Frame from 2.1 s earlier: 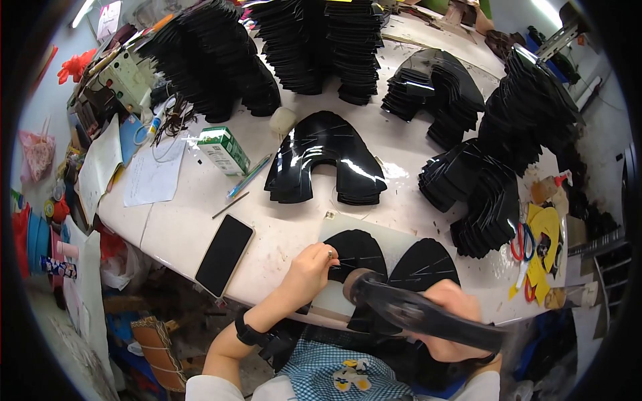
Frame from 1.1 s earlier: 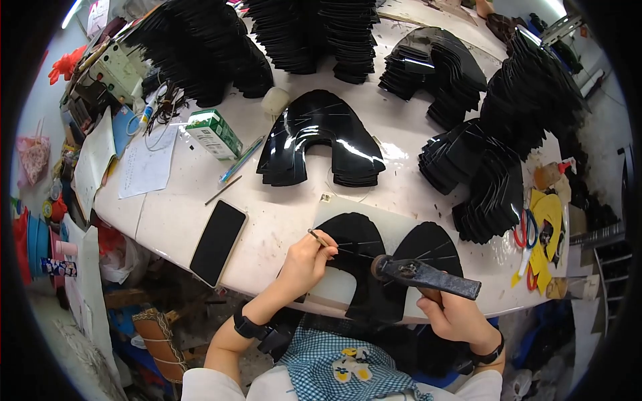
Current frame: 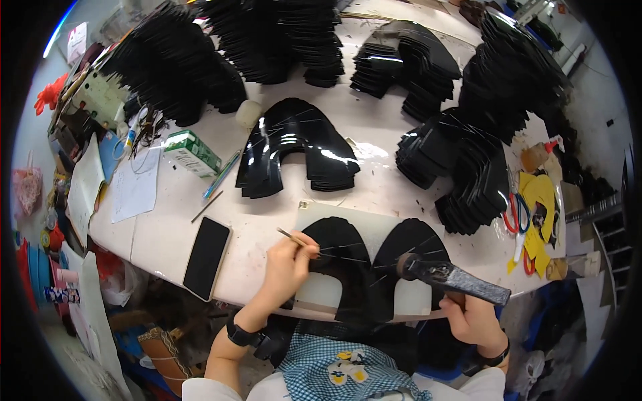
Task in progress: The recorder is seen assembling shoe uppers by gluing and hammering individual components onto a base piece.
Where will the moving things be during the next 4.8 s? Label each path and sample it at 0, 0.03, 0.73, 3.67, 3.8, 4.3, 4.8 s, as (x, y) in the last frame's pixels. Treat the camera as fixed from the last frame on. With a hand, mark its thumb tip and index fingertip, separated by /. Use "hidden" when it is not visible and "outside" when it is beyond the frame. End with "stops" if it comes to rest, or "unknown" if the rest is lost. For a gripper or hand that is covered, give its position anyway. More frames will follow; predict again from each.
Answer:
hammer with wooden handle: (451, 282) (458, 282) (472, 292) (494, 284) (487, 279) stops
thin metal hole punch: (295, 240) (310, 243) (381, 244) (396, 257) (393, 263) (249, 233) (272, 247)
black U-shaped shoe upper: (336, 249) (336, 249) (336, 249) (336, 249) (336, 249) (322, 251) (324, 250)
black U-shaped shoe upper: (412, 244) (412, 244) (412, 244) (412, 244) (412, 244) (426, 297) (393, 328)
left hand: (311, 245)/(312, 249) (323, 249)/(324, 251) (388, 248)/(388, 250) (400, 263)/(401, 261) (399, 266)/(401, 263) (261, 239)/(267, 238) (272, 247)/(279, 251)
right hand: (438, 306)/(442, 282) (443, 306)/(446, 283) (457, 308)/(460, 290) (469, 274)/(480, 258) (438, 265)/(452, 245) (463, 309)/(469, 305) (391, 289)/(395, 284)

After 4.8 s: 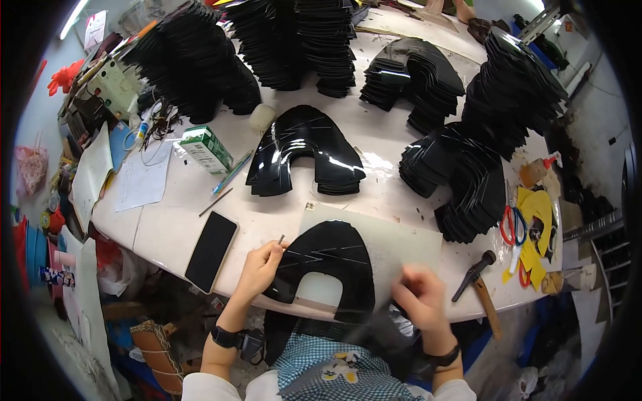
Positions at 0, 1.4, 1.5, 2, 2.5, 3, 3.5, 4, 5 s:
thin metal hole punch: (279, 244) hidden hidden (289, 181) hidden hidden hidden hidden (298, 228)
black U-shaped shoe upper: (304, 131) (306, 131) (308, 129) (328, 163) (328, 320) (406, 340) (440, 336) (474, 339) (416, 254)
black U-shaped shoe upper: hidden hidden hidden (297, 125) (304, 134) (335, 215) (320, 266) (255, 314) (331, 245)
left hand: (280, 244)/(285, 249) (283, 143)/(266, 133) (282, 142)/(272, 134) (291, 188)/(300, 182) (278, 141)/(270, 132) (291, 243)/(306, 227) (290, 256)/(295, 247) (228, 291)/(238, 293) (306, 235)/(306, 223)
right hand: (392, 288)/(395, 283) (430, 211)/(435, 190) (405, 217)/(409, 195) (348, 171)/(346, 134) (370, 305)/(357, 308) (427, 343)/(416, 336) (475, 298)/(469, 286) (489, 321)/(479, 318) (422, 253)/(426, 242)

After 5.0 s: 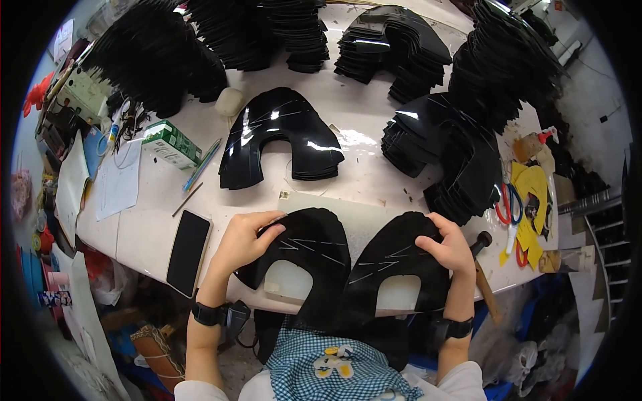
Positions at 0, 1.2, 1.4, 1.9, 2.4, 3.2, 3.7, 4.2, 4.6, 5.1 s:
hammer with wooden handle: (480, 271) (488, 262) (479, 272) (430, 288) (460, 344) (388, 284) (382, 289) (388, 271) (462, 275) (464, 289)
thin metal hole punch: (273, 222) (273, 224) (275, 221) (278, 222) (302, 238) (288, 238) (296, 243) (296, 246) (364, 237) (370, 234)
left hand: (281, 229)/(281, 214) (285, 234)/(285, 231) (286, 232)/(288, 231) (284, 231)/(288, 231) (295, 246)/(300, 238) (293, 245)/(297, 244) (294, 251)/(300, 246) (295, 249)/(300, 246) (368, 247)/(371, 245) (368, 243)/(375, 244)
right hand: (411, 240)/(414, 227) (481, 270)/(486, 269) (465, 281)/(470, 275) (423, 300)/(431, 292) (412, 347)/(411, 328) (386, 299)/(386, 280) (383, 306)/(382, 286) (386, 288)/(382, 264) (444, 296)/(448, 276) (443, 304)/(448, 286)

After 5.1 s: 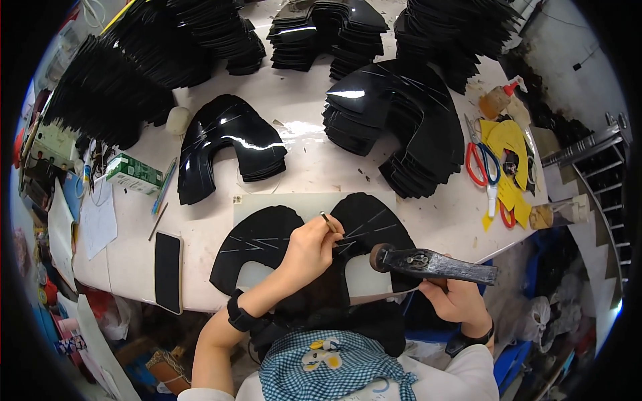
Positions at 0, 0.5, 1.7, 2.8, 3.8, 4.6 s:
hammer with wooden handle: (433, 269) (505, 304) (441, 266) (439, 253) (459, 242) (459, 242)
thin metal hole punch: (330, 224) (359, 246) (352, 224) (372, 246) (219, 235) (284, 307)
black U-shaped shoe upper: (365, 223) (365, 223) (365, 223) (365, 223) (384, 274) (380, 268)
black U-shaped shoe upper: (266, 236) (266, 236) (266, 236) (266, 236) (273, 235) (355, 304)
left hand: (330, 232)/(336, 232) (345, 250)/(354, 244) (349, 231)/(357, 231) (359, 246)/(367, 238) (225, 237)/(226, 236) (286, 291)/(308, 283)
right hand: (419, 285)/(421, 265) (431, 303)/(434, 278) (428, 282)/(431, 263) (435, 271)/(434, 256) (421, 294)/(427, 275) (396, 249)/(407, 245)

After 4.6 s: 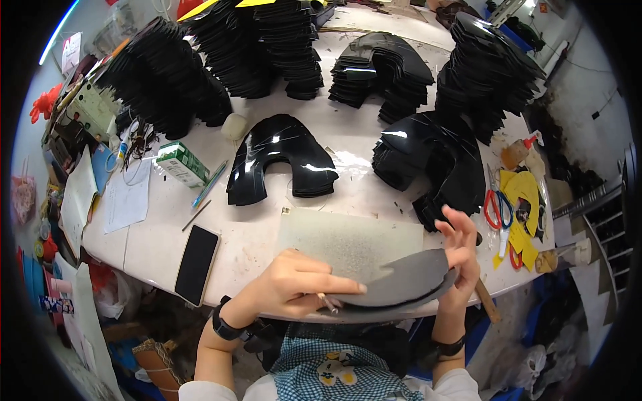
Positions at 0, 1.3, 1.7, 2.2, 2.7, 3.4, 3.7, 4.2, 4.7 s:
thin metal hole punch: (328, 303) (241, 148) (248, 147) (251, 178) (256, 216) (254, 196) (264, 217) (288, 261) (312, 299)
black U-shaped shoe upper: (281, 138) (278, 141) (279, 139) (277, 163) (287, 199) (312, 281) (332, 339) (345, 314) (335, 309)
black U-shaped shoe upper: hidden hidden hidden hidden hidden (314, 262) (333, 286) (325, 314) (315, 307)
black U-shaped shoe upper: hidden hidden hidden hidden hidden (311, 188) (295, 167) (281, 139) (281, 139)
left hand: (331, 290)/(356, 283) (252, 149)/(241, 151) (254, 156)/(241, 150) (254, 200)/(258, 197) (251, 225)/(258, 213) (248, 218)/(272, 195) (264, 172)/(243, 174) (321, 303)/(339, 277) (316, 313)/(327, 301)
right hand: (430, 260)/(438, 258) (353, 336)/(347, 328) (344, 325)/(342, 316) (341, 302)/(335, 288) (311, 192)/(302, 181) (356, 260)/(357, 260) (376, 296)/(377, 302) (373, 318)/(370, 296) (347, 322)/(338, 299)

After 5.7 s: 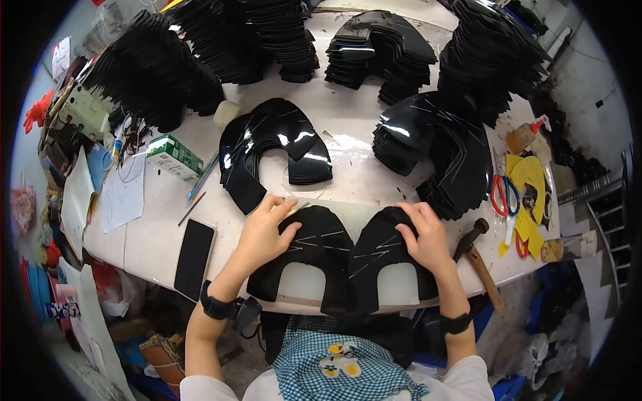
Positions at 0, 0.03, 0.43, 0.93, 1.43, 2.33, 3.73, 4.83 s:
hammer with wooden handle: (476, 260) (476, 260) (476, 260) (495, 256) (423, 277) (389, 263) (447, 266) (461, 276)
thin metal hole punch: (296, 209) (292, 211) (268, 230) (269, 228) (276, 229) (284, 242) (297, 234) (368, 242)
left hand: (296, 223)/(296, 209) (295, 222)/(294, 208) (279, 234)/(289, 234) (281, 236)/(283, 234) (282, 236)/(286, 233) (290, 243)/(291, 242) (309, 243)/(310, 241) (366, 245)/(373, 243)
right hand: (402, 230)/(406, 208) (402, 231)/(407, 208) (476, 261)/(489, 252) (492, 263)/(483, 266) (417, 300)/(419, 281) (389, 288)/(389, 268) (439, 292)/(440, 271) (444, 302)/(448, 284)

